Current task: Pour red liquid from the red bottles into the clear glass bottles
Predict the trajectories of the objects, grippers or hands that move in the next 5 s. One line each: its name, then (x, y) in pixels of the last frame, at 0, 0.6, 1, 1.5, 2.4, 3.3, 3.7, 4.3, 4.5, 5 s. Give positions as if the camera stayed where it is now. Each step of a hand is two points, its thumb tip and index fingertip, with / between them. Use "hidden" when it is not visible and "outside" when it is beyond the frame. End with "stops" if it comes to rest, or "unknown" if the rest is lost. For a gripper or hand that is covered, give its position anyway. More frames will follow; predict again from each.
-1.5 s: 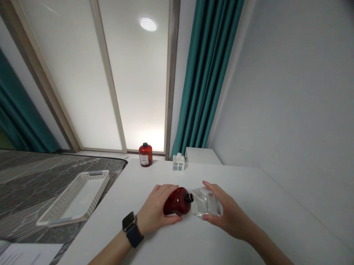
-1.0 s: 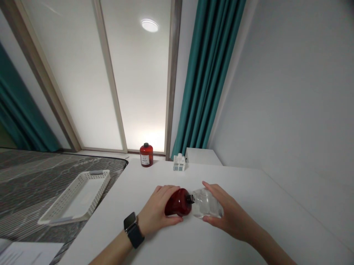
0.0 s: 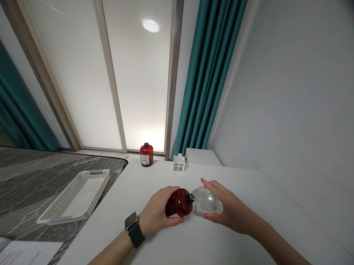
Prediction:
right hand: (206, 214)/(199, 179) (205, 213)/(198, 180) (206, 214)/(198, 179) (207, 213)/(201, 185) stops

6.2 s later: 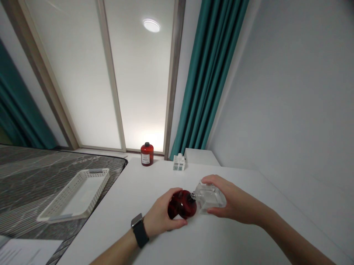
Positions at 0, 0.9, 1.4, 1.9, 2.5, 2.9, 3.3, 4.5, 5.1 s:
clear square glass bottle: (210, 197) (210, 198) (210, 198) (211, 199) (212, 198) (213, 198) (213, 198) (216, 206) (216, 205)
left hand: (183, 223)/(183, 191) (184, 224)/(184, 193) (185, 226)/(184, 193) (187, 228)/(186, 194) stops
right hand: (210, 211)/(201, 185) (211, 212)/(201, 187) (211, 212)/(201, 187) (213, 212)/(201, 188) (214, 212)/(203, 187) (214, 212)/(202, 187) (215, 212)/(202, 187) (218, 219)/(207, 193) (219, 221)/(206, 194)

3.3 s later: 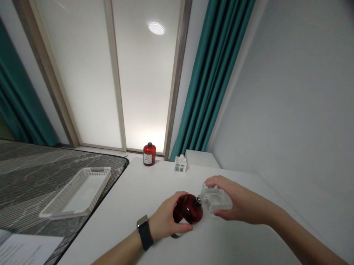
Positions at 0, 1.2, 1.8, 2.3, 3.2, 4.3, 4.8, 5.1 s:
clear square glass bottle: (216, 199) (218, 207) (219, 207) (219, 206) (220, 205) (220, 203) stops
right hand: (218, 214)/(205, 189) (220, 221)/(209, 195) (221, 222)/(209, 195) (221, 222)/(209, 196) (220, 219)/(206, 194) (219, 217)/(205, 190) stops

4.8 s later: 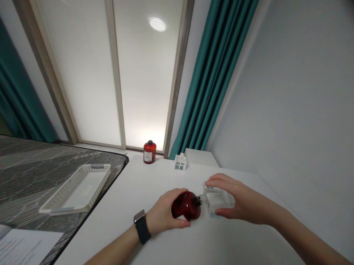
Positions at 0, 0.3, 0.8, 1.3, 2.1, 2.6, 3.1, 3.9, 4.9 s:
clear square glass bottle: (218, 199) (217, 198) (216, 197) (216, 197) (217, 198) (217, 197) (218, 198) (217, 198) (213, 195)
left hand: (189, 227)/(189, 192) (188, 226)/(188, 191) (189, 225)/(188, 191) (189, 225)/(188, 191) (189, 228)/(189, 193) (190, 230)/(189, 194) stops
right hand: (217, 213)/(204, 188) (216, 213)/(203, 188) (215, 211)/(202, 186) (214, 211)/(202, 186) (216, 212)/(202, 187) (217, 214)/(201, 186) (219, 216)/(201, 188) (220, 215)/(201, 188) (214, 210)/(196, 185)

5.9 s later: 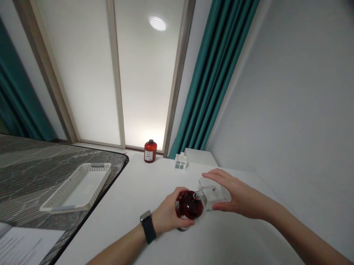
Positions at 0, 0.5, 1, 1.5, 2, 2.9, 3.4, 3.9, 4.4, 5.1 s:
dark red labeled bottle: (189, 208) (190, 206) (193, 209) (190, 206) (193, 205) (194, 207) (195, 206) (195, 207) (197, 207) (199, 208)
clear square glass bottle: (213, 194) (207, 179) (192, 174) (177, 183) (182, 182) (187, 179) (190, 178) (192, 178) (195, 179) (198, 181)
left hand: (192, 224)/(190, 193) (191, 224)/(189, 192) (189, 184)/(183, 158) (176, 190)/(176, 168) (181, 191)/(183, 170) (183, 189)/(191, 164) (185, 187)/(194, 164) (186, 188)/(197, 165) (190, 189)/(201, 167) (193, 190)/(203, 167)
right hand: (213, 209)/(201, 178) (208, 189)/(211, 169) (196, 189)/(199, 161) (188, 218)/(191, 191) (191, 215)/(193, 189) (191, 215)/(194, 190) (192, 215)/(195, 189) (192, 215)/(195, 189) (193, 216)/(196, 189) (195, 217)/(198, 190)

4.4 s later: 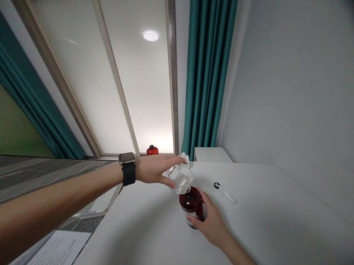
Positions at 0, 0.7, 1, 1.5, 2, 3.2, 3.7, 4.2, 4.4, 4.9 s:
left hand: (176, 189)/(188, 165) (178, 189)/(190, 165) (178, 191)/(191, 166) (179, 190)/(195, 168) (178, 190)/(195, 169) stops

